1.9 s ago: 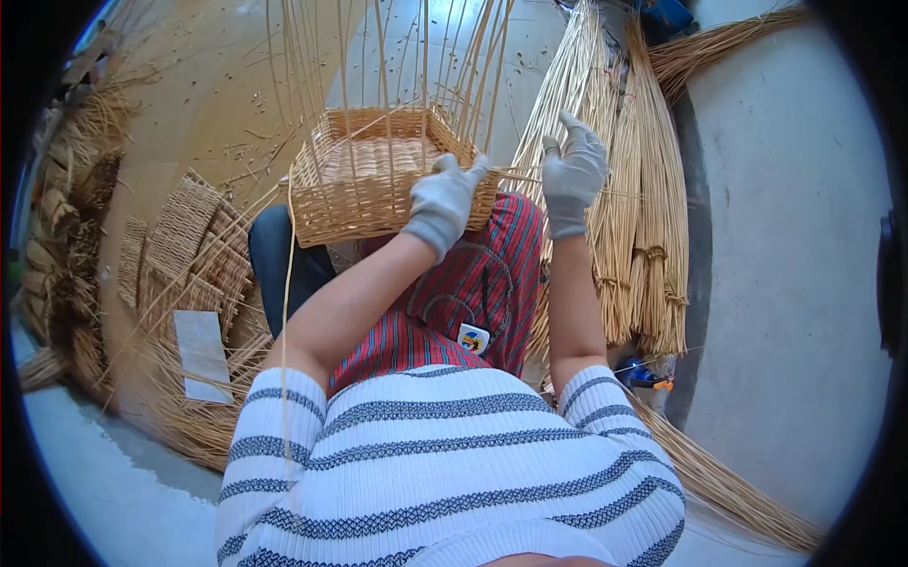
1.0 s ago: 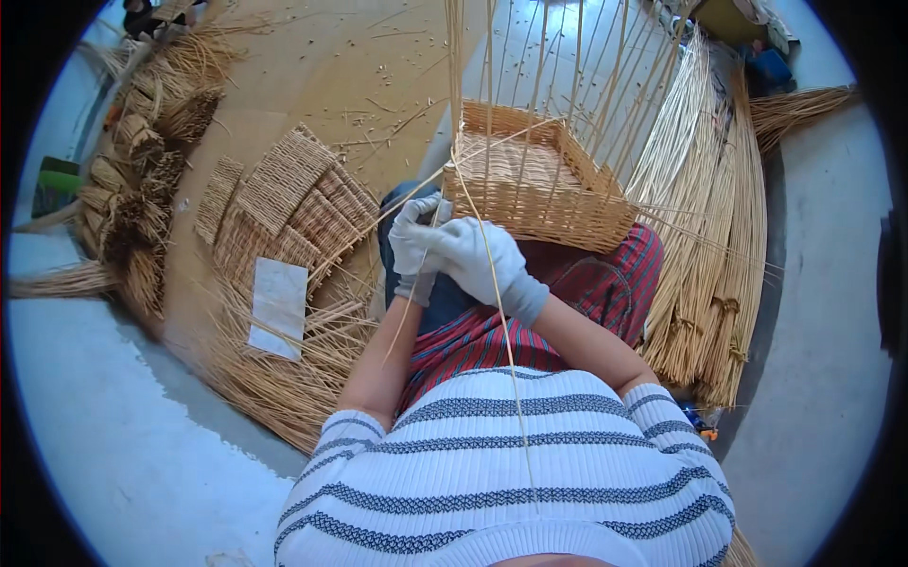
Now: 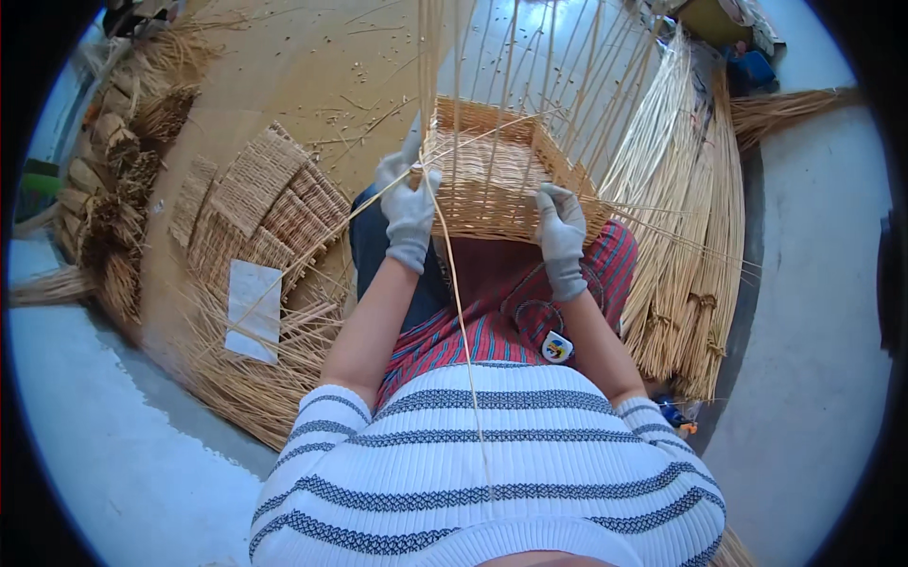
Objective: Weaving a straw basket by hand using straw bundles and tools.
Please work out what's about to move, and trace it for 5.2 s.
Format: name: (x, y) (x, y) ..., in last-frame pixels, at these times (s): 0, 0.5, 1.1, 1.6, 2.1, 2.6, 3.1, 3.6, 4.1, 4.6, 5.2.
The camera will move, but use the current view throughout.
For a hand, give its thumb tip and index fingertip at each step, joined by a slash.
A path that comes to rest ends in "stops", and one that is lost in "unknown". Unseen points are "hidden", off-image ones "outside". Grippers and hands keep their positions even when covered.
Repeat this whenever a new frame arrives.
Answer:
short thin straw offcut: hidden hidden hidden hidden hidden hidden hidden hidden (633, 216) (580, 280) (477, 294)
left hand: (430, 175)/(407, 164) (501, 205)/(515, 171) (450, 212)/(446, 189) (418, 207)/(409, 167) (426, 202)/(412, 175) (458, 222)/(467, 167) (511, 211)/(535, 168) (581, 195)/(591, 188) (579, 203)/(588, 191) (501, 212)/(511, 196) (408, 192)/(401, 182)
right hand: (541, 192)/(548, 172) (581, 197)/(589, 185) (455, 132)/(481, 116) (426, 107)/(438, 88) (510, 168)/(496, 163) (499, 107)/(515, 60) (570, 122)/(599, 88) (606, 205)/(613, 204) (590, 223)/(591, 204) (571, 270)/(554, 252) (393, 252)/(368, 226)

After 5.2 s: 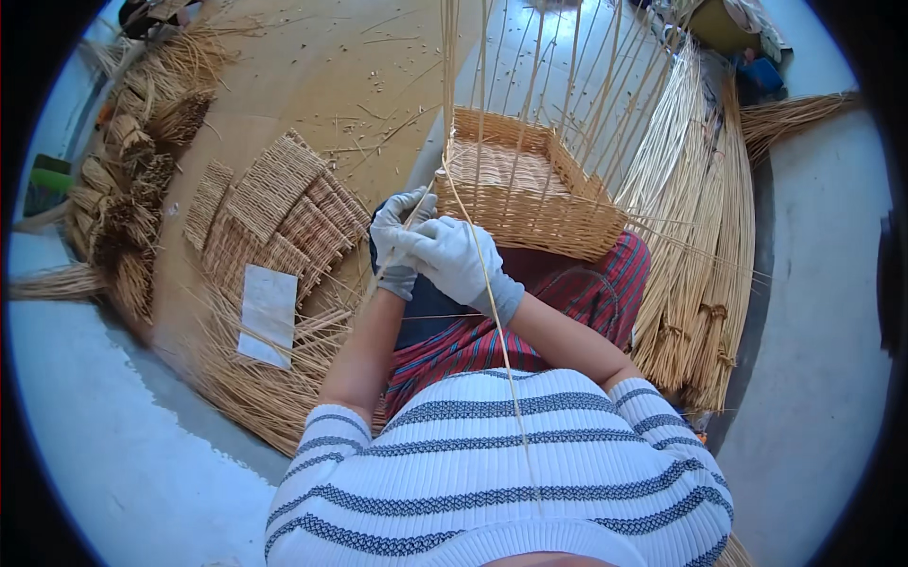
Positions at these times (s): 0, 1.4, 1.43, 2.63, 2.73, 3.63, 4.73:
left hand: (426, 201)/(419, 191) (499, 214)/(492, 189) (514, 219)/(513, 185) (440, 168)/(423, 168) (439, 173)/(423, 171) (437, 187)/(426, 172) (542, 225)/(553, 180)
right hand: (413, 261)/(388, 234) (545, 173)/(546, 150) (543, 162)/(542, 135) (442, 116)/(495, 112) (434, 123)/(494, 124) (520, 179)/(502, 184) (576, 157)/(575, 137)

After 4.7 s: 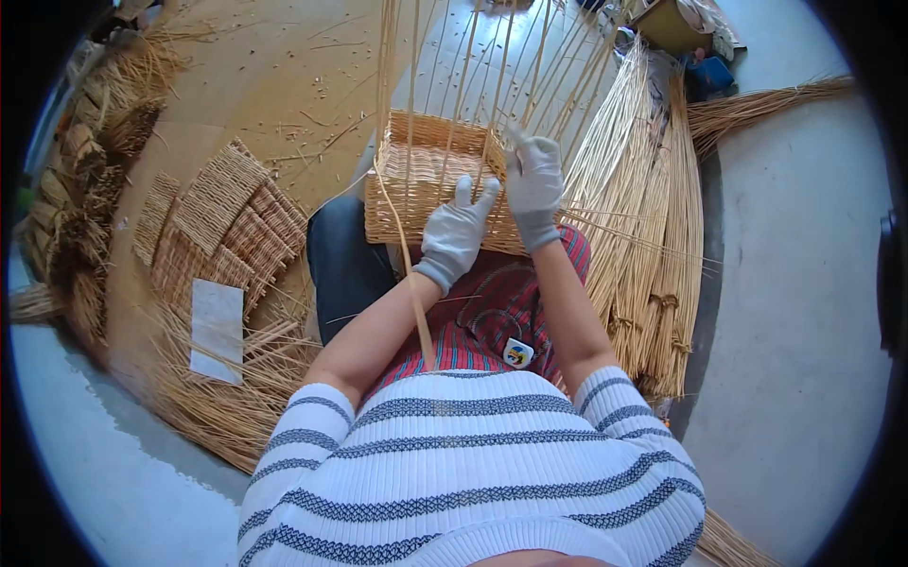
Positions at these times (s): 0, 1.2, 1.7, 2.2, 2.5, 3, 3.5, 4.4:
woven straw basket with upright stakes: (451, 181) (459, 185) (446, 183) (448, 180) (460, 183) (449, 180) (450, 186) (455, 201)
left hand: (480, 227)/(490, 182) (398, 171)/(381, 168) (462, 222)/(456, 182) (413, 213)/(409, 197) (387, 182)/(366, 155) (398, 188)/(383, 152) (392, 192)/(422, 165) (472, 202)/(485, 160)
right hand: (513, 157)/(512, 138) (415, 115)/(415, 86) (479, 183)/(480, 177) (498, 192)/(521, 158) (365, 229)/(353, 206) (481, 182)/(472, 178) (487, 154)/(489, 152) (553, 130)/(568, 107)

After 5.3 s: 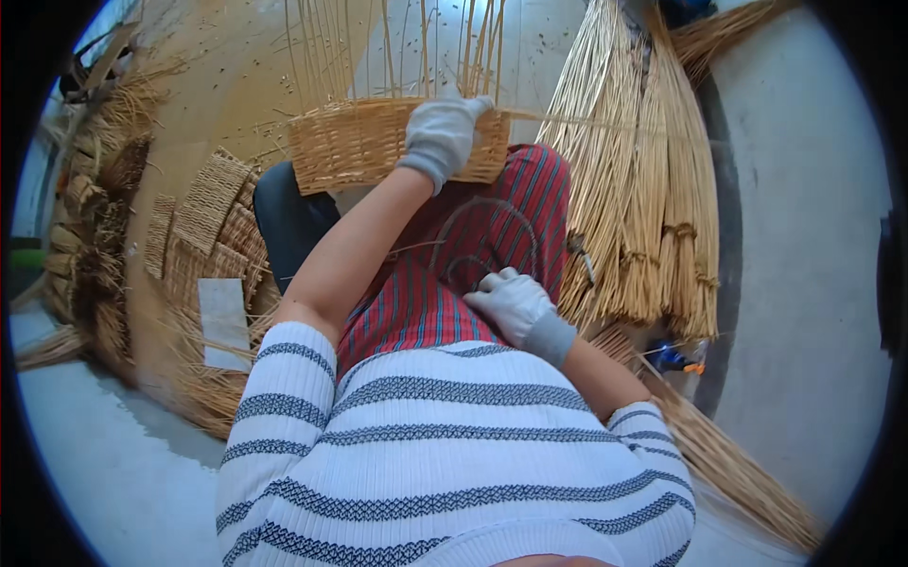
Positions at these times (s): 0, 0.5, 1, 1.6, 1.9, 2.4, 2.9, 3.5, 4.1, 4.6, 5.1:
woven straw basket with upright stakes: (397, 142) (406, 139) (406, 139) (406, 139) (406, 139) (406, 139) (406, 139) (406, 139) (408, 166) stops
small white and blue tape measure: (490, 288) (467, 253) (443, 215) (458, 217) (452, 239) (378, 230) (390, 226) (402, 263) hidden hidden hidden
red-handled pruning shears: (577, 252) (577, 252) (577, 252) (572, 251) (574, 252) (573, 264) (608, 269) (549, 270) (614, 224) (553, 106) (511, 103)
left hand: (470, 133)/(484, 100) (517, 282)/(523, 216) (442, 173)/(454, 187) (456, 176)/(463, 174) (448, 197)/(458, 205) (364, 183)/(375, 189) (377, 182)/(388, 184) (386, 219)/(401, 223) (426, 215)/(434, 215) (458, 149)/(452, 141) (462, 156)/(458, 148)
right hand: (492, 309)/(474, 295) (484, 274)/(487, 257) (561, 224)/(574, 209) (567, 272)/(583, 251) (568, 274)/(584, 257) (572, 277)/(576, 274) (612, 278)/(619, 280) (562, 260)/(576, 246) (593, 245)/(606, 224) (585, 115)/(566, 84) (538, 91)/(515, 84)

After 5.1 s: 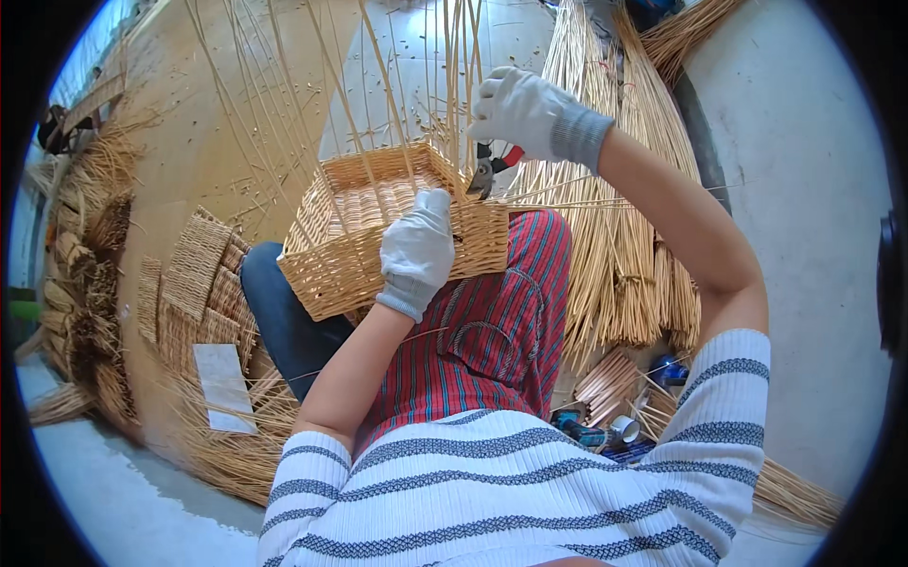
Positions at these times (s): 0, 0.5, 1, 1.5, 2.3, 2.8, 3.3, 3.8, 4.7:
small white and blue tape measure: hidden hidden hidden hidden hidden hidden (458, 305) (464, 306) (539, 187)
red-handled pruning shears: (491, 166) (514, 165) (529, 166) (534, 175) (577, 251) (592, 281) stops
left hand: (444, 216)/(439, 209) (453, 215)/(458, 201) (477, 202)/(465, 203) (478, 202)/(475, 197) (496, 311)/(499, 303) (474, 311)/(463, 301) (439, 325)/(432, 295) (425, 324)/(418, 324) (266, 244)/(267, 249)
right hand: (518, 136)/(492, 130) (544, 145)/(526, 126) (561, 136)/(541, 124) (573, 142)/(563, 134) (593, 265)/(613, 255) (468, 328)/(455, 304) (428, 341)/(437, 290) (444, 343)/(437, 265) (523, 191)/(541, 193)

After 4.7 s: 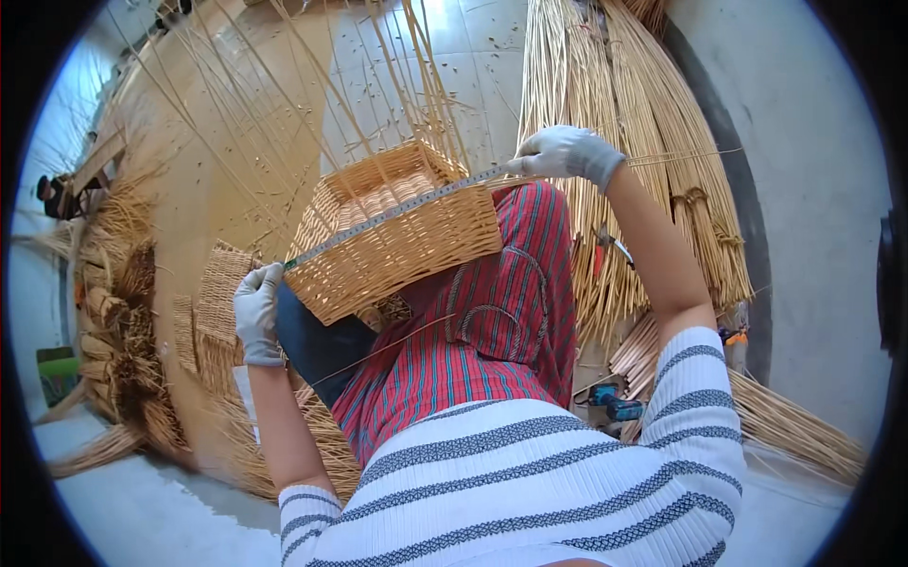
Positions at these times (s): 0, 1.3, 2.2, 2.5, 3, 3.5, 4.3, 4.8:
woven straw basket with upright stakes: (394, 230) (381, 230) (422, 190) (379, 199) (357, 239) (375, 228) stops
small white and blue tape measure: (528, 160) (498, 326) stops
left hand: (276, 264)/(278, 268) (471, 201)/(467, 164) (428, 171)/(413, 144) (301, 209)/(280, 188) (282, 279)/(262, 274) (302, 262)/(290, 266) (301, 261)/(290, 265) (292, 258)/(288, 259)
right hand: (509, 167)/(532, 166) (486, 217)/(493, 208) (481, 195)/(485, 173) (378, 249)/(378, 208) (371, 261)/(359, 242) (332, 282)/(324, 271) (327, 225)/(333, 225) (290, 188)/(279, 164)

